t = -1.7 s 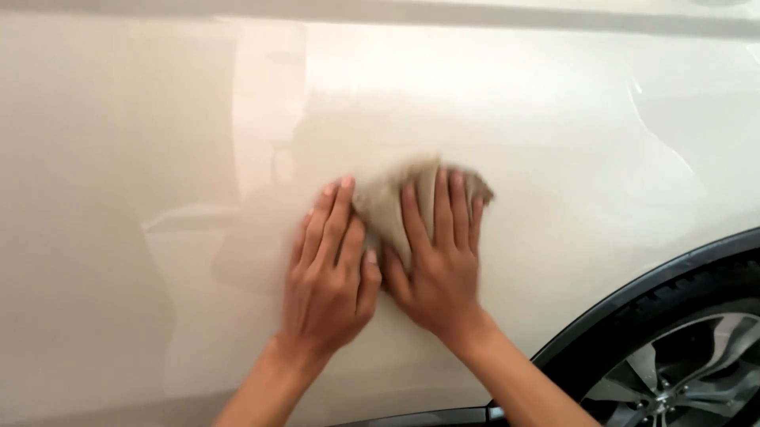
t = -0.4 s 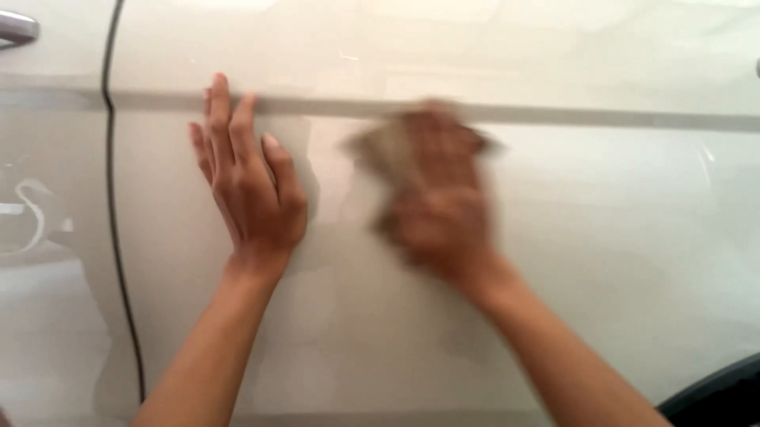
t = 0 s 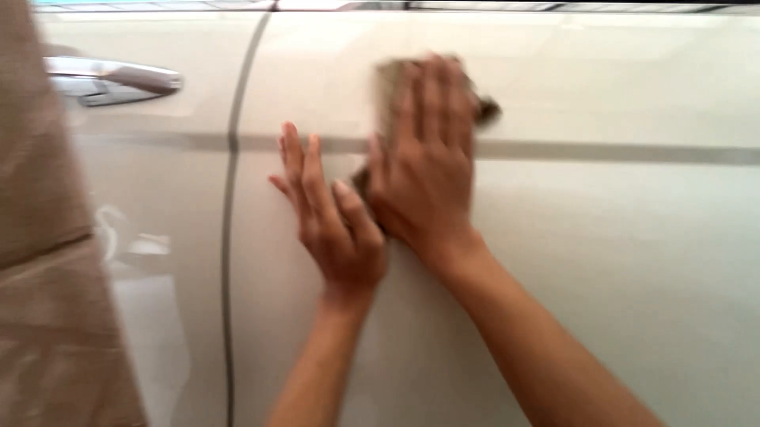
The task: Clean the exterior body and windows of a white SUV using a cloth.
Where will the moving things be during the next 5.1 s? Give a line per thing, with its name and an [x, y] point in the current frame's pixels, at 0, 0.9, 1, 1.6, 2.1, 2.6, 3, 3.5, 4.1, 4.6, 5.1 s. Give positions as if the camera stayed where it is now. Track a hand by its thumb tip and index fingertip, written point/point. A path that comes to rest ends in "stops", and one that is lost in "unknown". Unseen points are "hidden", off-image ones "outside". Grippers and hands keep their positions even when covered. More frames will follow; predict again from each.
tan chamois cloth: [422, 125] [281, 77] [324, 145] [347, 174] [687, 212] outside outside outside outside outside outside
left hand: [339, 184]/[315, 136] [241, 151]/[210, 109] [248, 151]/[220, 107] [281, 165]/[265, 116] [445, 220]/[411, 169] [659, 267]/[641, 199] outside outside outside outside [697, 393]/[706, 335]
right hand: [378, 132]/[418, 66] [261, 110]/[257, 44] [322, 147]/[301, 81] [337, 190]/[339, 120] [650, 209]/[723, 165] outside outside outside outside outside [718, 402]/outside

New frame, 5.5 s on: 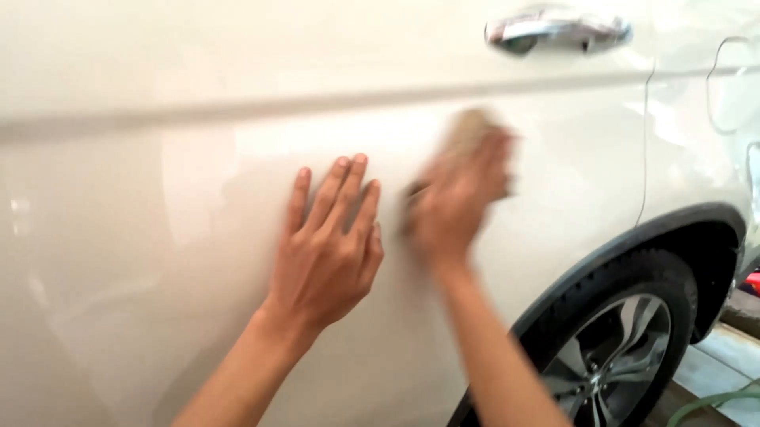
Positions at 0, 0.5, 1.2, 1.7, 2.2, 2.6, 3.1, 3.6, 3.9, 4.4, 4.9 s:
tan chamois cloth: [463, 164] [534, 158] [489, 195] [472, 201] [580, 215] [591, 195] [612, 164] [574, 119] [563, 126] [486, 146] [390, 168]
left hand: [372, 231]/[373, 189] [392, 158]/[386, 109] [436, 172]/[437, 122] [459, 139]/[468, 109] [511, 153]/[521, 121] [589, 139]/[586, 117] [556, 120]/[547, 93] [503, 98]/[508, 64] [492, 114]/[511, 79] [442, 96]/[441, 72] [358, 135]/[349, 145]
right hand: [434, 169]/[486, 139] [525, 153]/[563, 148] [490, 189]/[525, 183] [477, 208]/[511, 177] [578, 208]/[611, 199] [601, 187]/[635, 168] [610, 150]/[627, 142] [567, 131]/[578, 95] [526, 146]/[534, 110] [499, 128]/[469, 127] [421, 139]/[372, 153]

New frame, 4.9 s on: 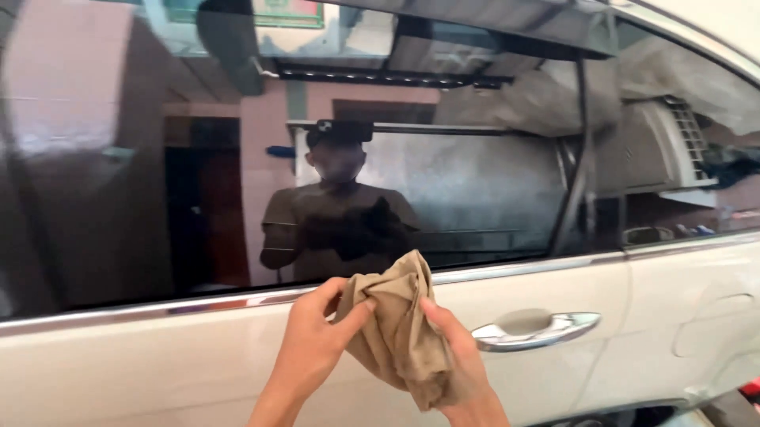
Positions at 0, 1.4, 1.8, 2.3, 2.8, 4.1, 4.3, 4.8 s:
tan chamois cloth: [398, 326] [321, 333] [327, 313] [273, 362] [309, 345] [316, 307] [315, 302] [280, 292]
left hand: [374, 305]/[370, 300] [291, 337]/[296, 338] [263, 369]/[284, 348] [250, 307]/[249, 311] [271, 344]/[259, 318] [229, 394]/[232, 385] [222, 399]/[225, 387] [118, 309]/[132, 306]
right hand: [433, 299]/[394, 292] [325, 278]/[321, 284] [330, 258]/[330, 270] [303, 327]/[307, 316] [280, 325]/[277, 328] [322, 217]/[318, 215] [335, 197]/[330, 198] [374, 205]/[368, 207]

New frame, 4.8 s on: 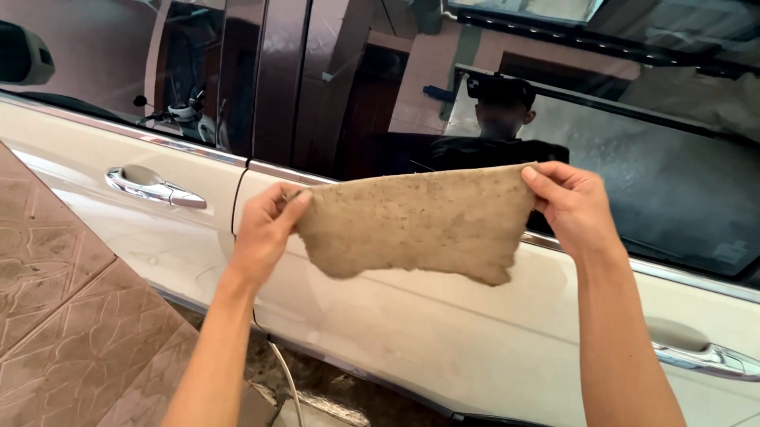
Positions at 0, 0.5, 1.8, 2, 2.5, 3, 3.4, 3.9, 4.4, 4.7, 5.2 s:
tan chamois cloth: [416, 225] [405, 250] [412, 296] [422, 288] [441, 285] [400, 273] [391, 273] [392, 276] [352, 290] [330, 310] [330, 321]
left hand: [305, 197]/[313, 198] [334, 236]/[326, 238] [424, 249]/[411, 242] [415, 265]/[397, 254] [389, 259]/[377, 254] [395, 227]/[384, 196] [381, 227]/[376, 206] [366, 256]/[385, 254] [331, 285]/[348, 289] [275, 300]/[334, 269] [297, 298]/[329, 285]
right hand: [530, 172]/[523, 172] [494, 181]/[490, 182] [438, 247]/[427, 247] [449, 250]/[445, 245] [478, 245]/[477, 240] [469, 254]/[461, 237] [386, 247]/[405, 251] [351, 237]/[359, 236] [284, 285]/[293, 284] [263, 301]/[273, 297] [326, 280]/[340, 280]

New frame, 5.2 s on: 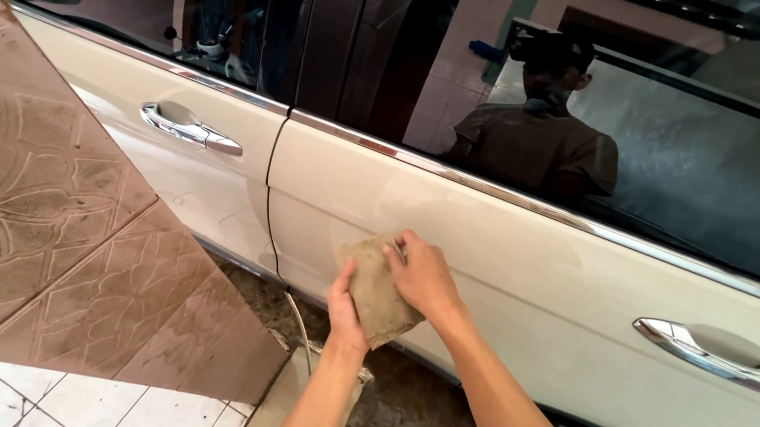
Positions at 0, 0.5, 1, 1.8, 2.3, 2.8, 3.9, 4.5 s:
tan chamois cloth: [380, 288] [390, 283] [417, 265] [491, 225] [568, 198] [718, 113] [720, 21] [466, 17]
left hand: [349, 259]/[381, 253] [378, 251]/[398, 255] [405, 239]/[411, 246] [496, 205]/[478, 174] [571, 188]/[562, 153] [536, 102]/[537, 84] outside outside
right hand: [386, 246]/[397, 249] [407, 257]/[398, 261] [431, 262]/[419, 249] [534, 226]/[498, 220] [625, 206]/[548, 177] [677, 114]/[701, 99] outside [434, 46]/outside

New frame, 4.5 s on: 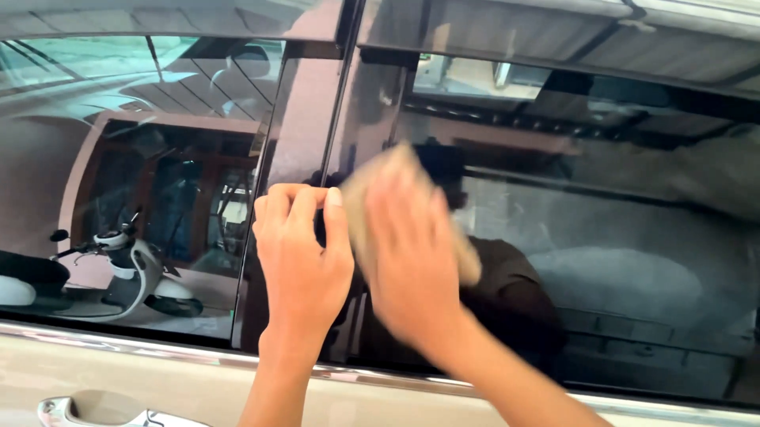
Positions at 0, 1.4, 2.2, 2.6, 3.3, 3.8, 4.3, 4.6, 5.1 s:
tan chamois cloth: [404, 213] [333, 126] [470, 234] [415, 198] [328, 307] [329, 374] [372, 383] [365, 363] [501, 293]
left hand: [340, 199]/[336, 204] [284, 195]/[285, 197] [354, 195]/[355, 198] [309, 218]/[312, 216] [227, 276]/[240, 275] [216, 325]/[228, 325] [240, 332]/[249, 333] [287, 335]/[294, 337] [333, 326]/[338, 326]
right hand: [369, 254]/[377, 193] [301, 149]/[318, 75] [434, 249]/[464, 189] [372, 225]/[407, 164] [308, 341]/[308, 285] [307, 399]/[299, 359] [342, 404]/[340, 365] [364, 374]/[350, 338] [455, 285]/[520, 259]

